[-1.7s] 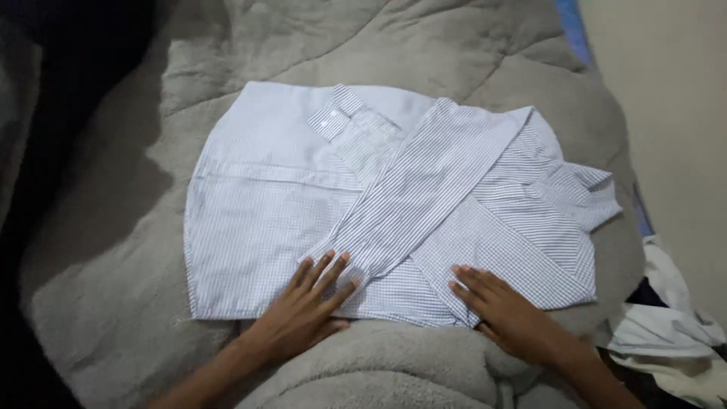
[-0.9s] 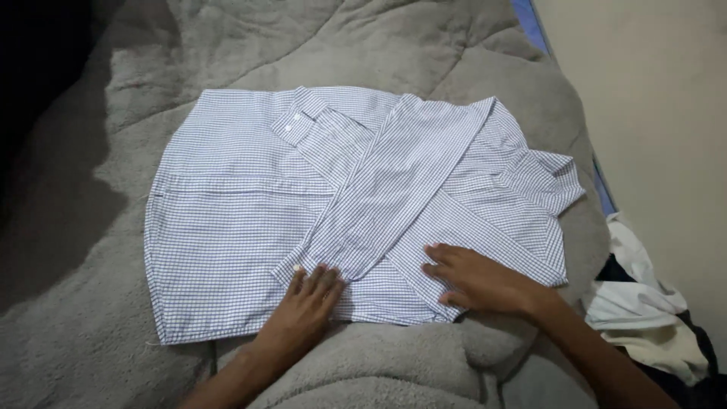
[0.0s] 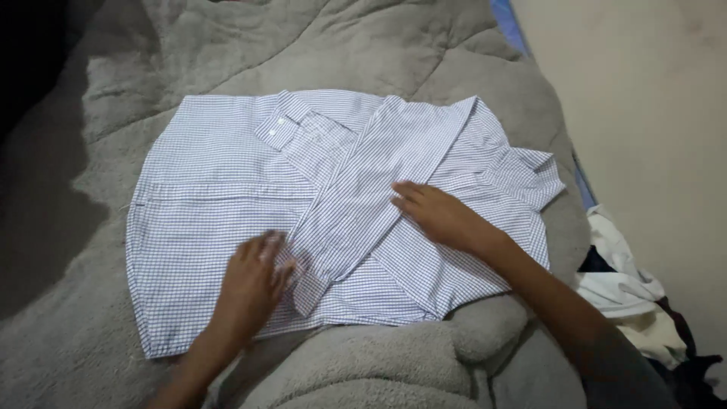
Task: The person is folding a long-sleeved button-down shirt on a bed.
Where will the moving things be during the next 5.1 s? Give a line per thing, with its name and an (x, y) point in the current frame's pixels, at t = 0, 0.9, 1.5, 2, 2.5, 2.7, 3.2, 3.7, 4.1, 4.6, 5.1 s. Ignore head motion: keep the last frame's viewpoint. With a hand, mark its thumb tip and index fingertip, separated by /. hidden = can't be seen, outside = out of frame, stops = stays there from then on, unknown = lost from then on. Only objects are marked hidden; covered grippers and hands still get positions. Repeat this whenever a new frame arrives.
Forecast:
white and blue checked button-down shirt: (337, 216) (326, 216) (320, 223) (332, 217) (325, 211) (325, 211) (319, 214) (331, 186) (341, 145) (332, 132) (326, 137)
left hand: (296, 273)/(287, 238) (277, 252)/(264, 249) (352, 235)/(344, 192) (325, 313)/(322, 249) (290, 335)/(307, 290) (257, 315)/(296, 283) (259, 316)/(288, 287) (228, 240)/(267, 222) (261, 112)/(247, 114) (257, 92)/(253, 95) (199, 77)/(198, 74)
right hand: (411, 214)/(393, 202) (476, 106)/(465, 105) (446, 104)/(437, 100) (442, 146)/(447, 121) (435, 316)/(418, 266) (443, 305)/(422, 268) (454, 286)/(430, 272) (474, 217)/(443, 206) (437, 113)/(432, 121) (423, 99)/(434, 103) (436, 98)/(443, 99)

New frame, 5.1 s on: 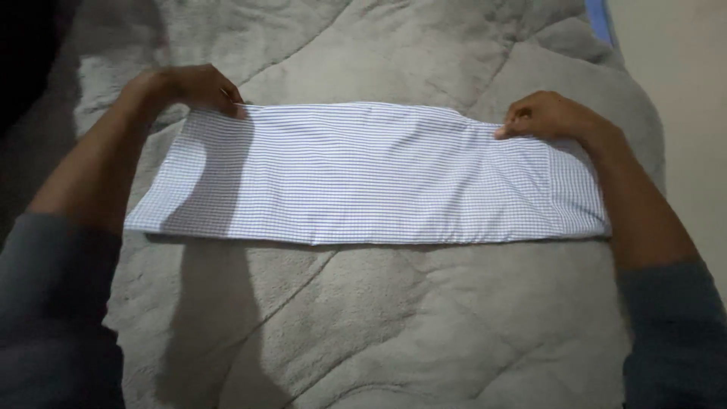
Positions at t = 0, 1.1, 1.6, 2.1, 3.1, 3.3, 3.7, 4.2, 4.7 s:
white and blue checked button-down shirt: (369, 176) (388, 159) (358, 121) (358, 182) (352, 197) (349, 229) (350, 226) (348, 215) (348, 215)
left hand: (238, 115)/(237, 110) (310, 123)/(307, 107) outside (313, 160)/(300, 133) (310, 325)/(318, 314) (310, 372)/(315, 356) (287, 293)/(278, 266) (345, 124)/(339, 106) (350, 68)/(353, 58)
right hand: (499, 134)/(507, 135) (536, 176)/(525, 162) (445, 175)/(440, 138) (397, 240)/(396, 235) (392, 315)/(394, 267) (390, 358)/(387, 321) (402, 298)/(412, 261) (350, 129)/(353, 107) (350, 70)/(349, 61)

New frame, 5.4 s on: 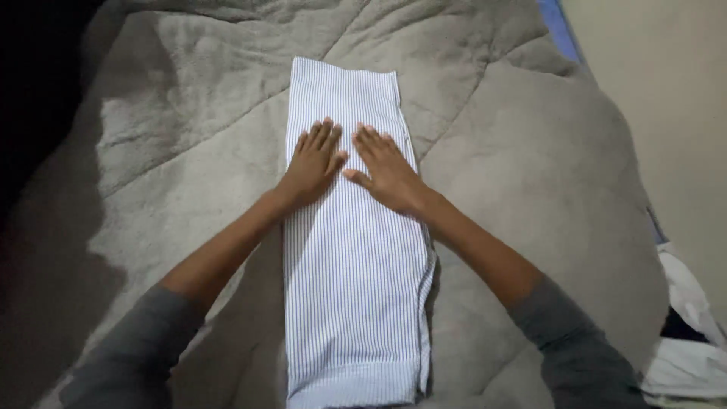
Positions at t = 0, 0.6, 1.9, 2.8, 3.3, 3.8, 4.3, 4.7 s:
white and blue checked button-down shirt: (356, 233) (356, 233) (360, 207) (366, 210) (366, 210) (363, 211) (365, 210) (359, 207)
left hand: (345, 153)/(339, 128) (345, 346)/(357, 308) (305, 370)/(306, 364) (295, 366)/(289, 342) (294, 372)/(268, 353) outside/(330, 388) (311, 367)/(343, 353) (291, 358)/(330, 353)
right hand: (344, 172)/(354, 138) (370, 314)/(360, 260) (405, 397)/(391, 362) (393, 368)/(387, 356) (394, 371)/(386, 362) (398, 372)/(389, 364) (404, 370)/(394, 356) (436, 348)/(409, 332)

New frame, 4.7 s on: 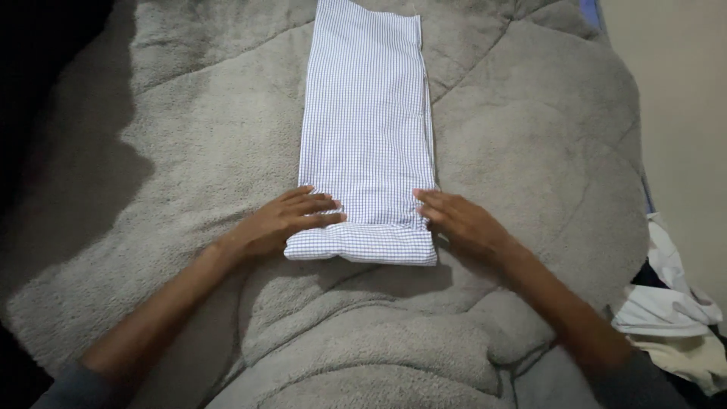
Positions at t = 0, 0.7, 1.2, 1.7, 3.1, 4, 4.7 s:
white and blue checked button-down shirt: (367, 142) (366, 116) (370, 111) (368, 108) (368, 127) stops
left hand: (310, 222)/(345, 219) (326, 162)/(324, 145) (316, 140)/(321, 150) (311, 138)/(319, 158) (320, 162)/(330, 187) (320, 167)/(325, 189) (343, 225)/(367, 190)
right hand: (433, 235)/(415, 211) (397, 185)/(407, 180) (409, 157)/(420, 157) (410, 148)/(415, 142) (421, 157)/(433, 144) (374, 204)/(376, 148) (453, 210)/(424, 173)

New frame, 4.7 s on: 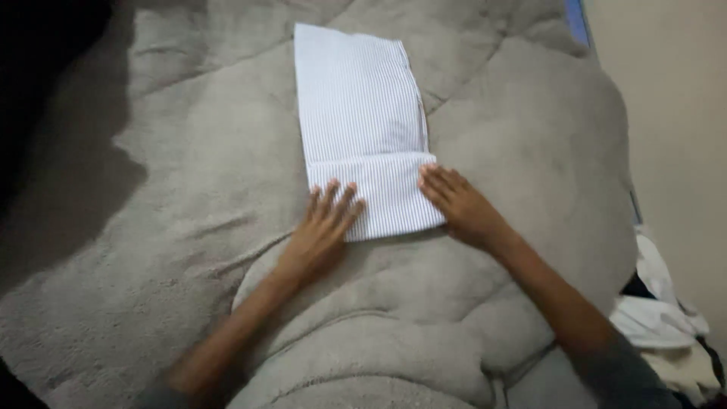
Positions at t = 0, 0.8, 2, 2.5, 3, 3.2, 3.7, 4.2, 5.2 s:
white and blue checked button-down shirt: (366, 139) (373, 172) (365, 201) (366, 214) (365, 215) (364, 218) (361, 221) (365, 222) (376, 170)
left hand: (337, 236)/(362, 203) (316, 227)/(355, 208) (302, 224)/(306, 224) (315, 247)/(316, 246) (310, 245)/(314, 248) (308, 246)/(311, 250) (318, 261)/(290, 237) (371, 296)/(373, 258) (329, 127)/(320, 126)
right hand: (444, 224)/(418, 188) (432, 225)/(411, 210) (429, 217)/(431, 245) (432, 222)/(434, 237) (395, 248)/(404, 228) (347, 289)/(346, 231) (385, 316)/(383, 249) (384, 287)/(375, 271) (409, 136)/(410, 129)

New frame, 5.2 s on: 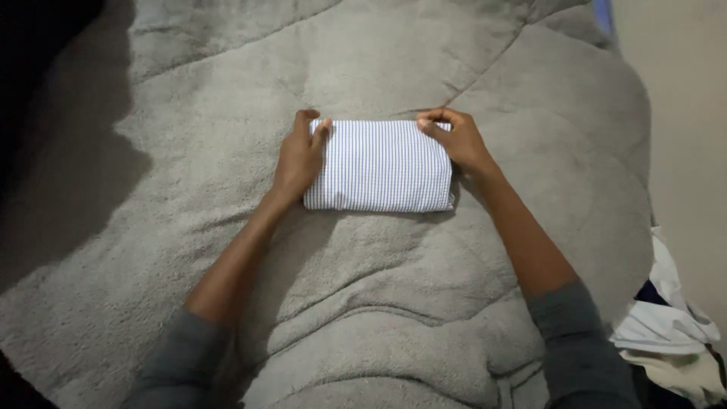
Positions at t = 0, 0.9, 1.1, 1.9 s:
white and blue checked button-down shirt: (378, 165) (375, 182) (380, 181) (403, 178)
left hand: (328, 119)/(319, 117) (342, 198)/(361, 180) (329, 202)/(350, 184) (411, 246)/(424, 233)
right hand: (414, 128)/(414, 120) (409, 201)/(398, 183) (431, 192)/(421, 179) (458, 121)/(452, 103)

